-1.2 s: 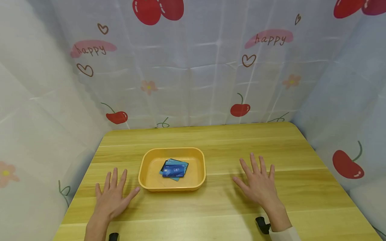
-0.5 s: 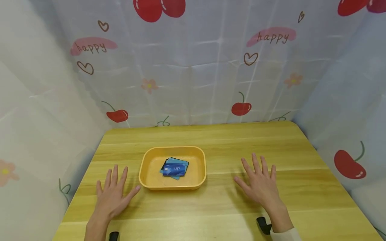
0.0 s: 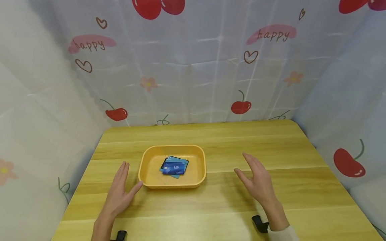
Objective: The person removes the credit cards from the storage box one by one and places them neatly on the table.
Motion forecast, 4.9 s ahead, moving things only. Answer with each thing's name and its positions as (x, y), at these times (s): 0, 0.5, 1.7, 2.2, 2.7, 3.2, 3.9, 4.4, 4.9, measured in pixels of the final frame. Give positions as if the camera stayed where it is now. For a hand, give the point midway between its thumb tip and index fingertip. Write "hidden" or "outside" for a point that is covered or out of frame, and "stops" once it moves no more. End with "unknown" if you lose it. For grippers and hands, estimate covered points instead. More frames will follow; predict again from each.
left hand: (137, 172) (142, 172) (148, 171) stops
right hand: (240, 163) (221, 164) (180, 163) (173, 162) (171, 162) (171, 165) (174, 167) (173, 166) (172, 164)

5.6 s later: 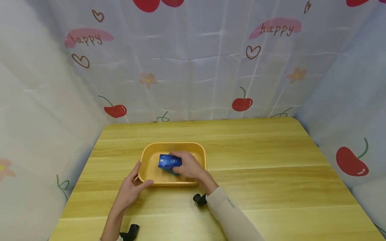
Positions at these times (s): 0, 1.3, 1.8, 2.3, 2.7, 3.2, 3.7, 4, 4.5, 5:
dark blue VIP card: (170, 161) (220, 159) (220, 168) stops
right hand: (173, 160) (222, 159) (224, 161) (221, 164) (220, 162) (220, 162) (220, 162) (219, 162) (214, 158) (200, 157)

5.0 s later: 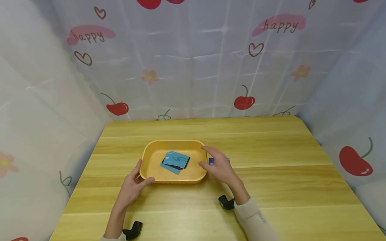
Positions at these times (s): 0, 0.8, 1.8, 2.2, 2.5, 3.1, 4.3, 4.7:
right hand: (201, 155) (175, 160) (170, 157) (172, 160) stops

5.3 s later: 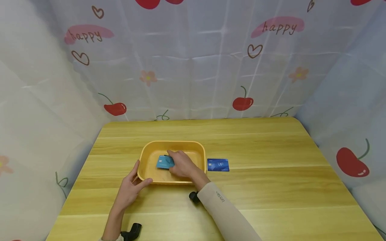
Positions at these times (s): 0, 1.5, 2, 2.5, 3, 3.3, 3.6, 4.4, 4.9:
light blue VIP card: (168, 162) (173, 160) (194, 160) (208, 165) (226, 167) (235, 170) (241, 171) (243, 167) (241, 167)
right hand: (170, 159) (176, 159) (196, 160) (210, 164) (228, 167) (237, 169) (243, 169) (245, 166) (244, 164)

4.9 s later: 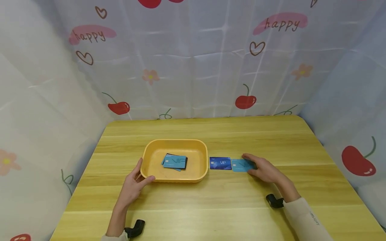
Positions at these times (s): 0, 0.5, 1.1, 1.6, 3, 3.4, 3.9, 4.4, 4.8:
right hand: (247, 163) (246, 161) (245, 161) (241, 160) (183, 159) (174, 160) (172, 164) (174, 163) (175, 161)

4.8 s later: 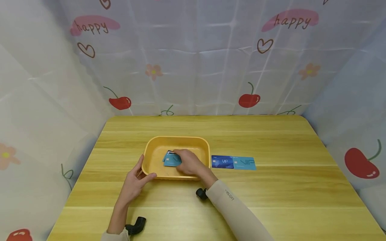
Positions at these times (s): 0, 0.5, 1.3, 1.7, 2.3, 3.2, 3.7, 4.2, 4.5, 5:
light blue VIP card: (175, 160) (175, 160) (175, 159) (174, 159) (174, 158) (174, 156) (185, 157) (205, 159) (219, 161) (238, 166)
right hand: (177, 159) (179, 158) (180, 156) (179, 156) (177, 156) (177, 155) (188, 156) (207, 158) (221, 161) (241, 166)

